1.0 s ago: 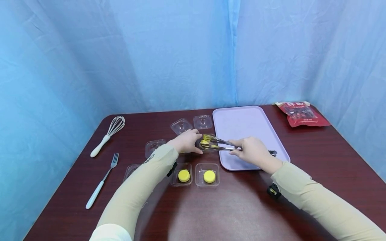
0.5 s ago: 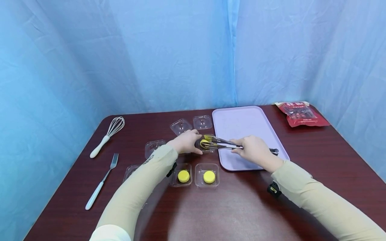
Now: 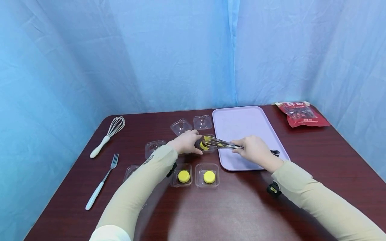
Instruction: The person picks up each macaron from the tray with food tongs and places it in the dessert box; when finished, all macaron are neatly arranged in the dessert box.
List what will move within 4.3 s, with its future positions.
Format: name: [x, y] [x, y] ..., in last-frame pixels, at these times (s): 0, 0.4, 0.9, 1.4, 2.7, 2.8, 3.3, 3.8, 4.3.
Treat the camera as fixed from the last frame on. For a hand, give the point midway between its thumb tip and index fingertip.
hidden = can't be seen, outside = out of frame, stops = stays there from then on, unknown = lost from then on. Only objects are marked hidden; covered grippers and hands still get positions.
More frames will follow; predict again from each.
metal food tongs: [236, 146] [238, 145] [239, 144] [252, 139] [307, 156] stops
left hand: [205, 144] [205, 144] [205, 144] [204, 142] [183, 137] [181, 138] [170, 146] [148, 162] [143, 175]
right hand: [234, 146] [234, 145] [236, 143] [252, 138] [307, 151] [306, 151] [309, 154] [309, 149] [297, 150]

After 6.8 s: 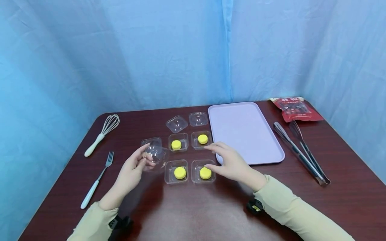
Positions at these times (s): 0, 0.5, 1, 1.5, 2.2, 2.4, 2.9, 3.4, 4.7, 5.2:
clear plastic dome lid: [154, 157] [183, 150] [196, 147] [200, 148] [203, 160] [203, 161] [204, 166] [205, 169] stops
left hand: [153, 150] [179, 143] [191, 140] [195, 140] [201, 161] [201, 162] [202, 165] [203, 168] stops
right hand: [207, 156] [206, 152] [207, 150] [209, 150] [211, 160] [210, 162] [210, 166] [210, 169] [212, 172] [212, 172]

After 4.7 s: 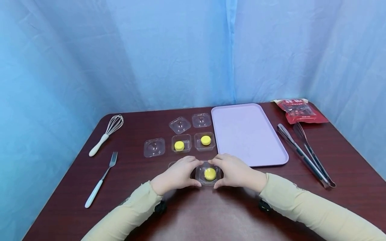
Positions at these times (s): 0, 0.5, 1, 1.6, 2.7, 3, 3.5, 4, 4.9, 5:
clear plastic dome lid: [154, 148] [154, 148] [154, 148] [154, 148] [154, 148] [153, 148] [153, 147] [154, 146] [161, 149] [163, 149]
left hand: [206, 173] [205, 170] [194, 158] [171, 149] [162, 150] [162, 149] [159, 147] [155, 143] [159, 144] [161, 145]

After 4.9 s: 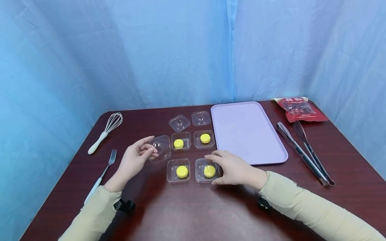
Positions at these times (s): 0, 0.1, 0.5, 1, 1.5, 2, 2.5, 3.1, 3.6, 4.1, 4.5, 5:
clear plastic dome lid: [160, 147] [162, 148] [171, 154] [179, 162] [181, 163] [181, 164] [180, 163] [179, 169] stops
left hand: [158, 142] [160, 143] [168, 147] [178, 152] [182, 155] [182, 155] [181, 162] [178, 168] stops
right hand: [211, 168] [210, 167] [204, 159] [198, 160] [193, 164] [191, 166] [188, 164] [185, 170] stops

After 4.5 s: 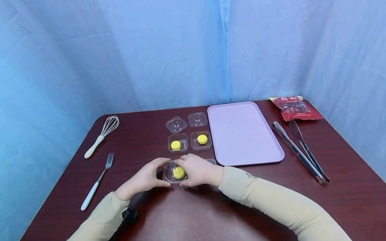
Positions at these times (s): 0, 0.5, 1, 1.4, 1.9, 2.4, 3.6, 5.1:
clear plastic dome lid: [197, 119] [197, 119] [197, 119] [197, 119] [197, 119] [197, 119] [197, 119] [202, 113]
right hand: [181, 172] [181, 172] [181, 172] [180, 173] [180, 173] [179, 170] [207, 123] [211, 112]

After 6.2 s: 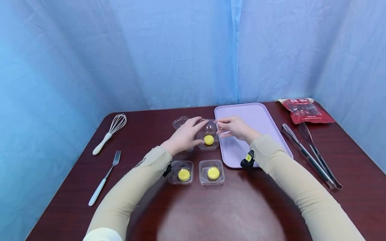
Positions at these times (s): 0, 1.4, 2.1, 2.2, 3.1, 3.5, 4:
clear plastic dome lid: [209, 129] [208, 138] stops
left hand: [209, 131] [210, 139] [208, 141] [208, 138] [188, 127] [187, 127] [182, 125]
right hand: [219, 123] [216, 138] stops

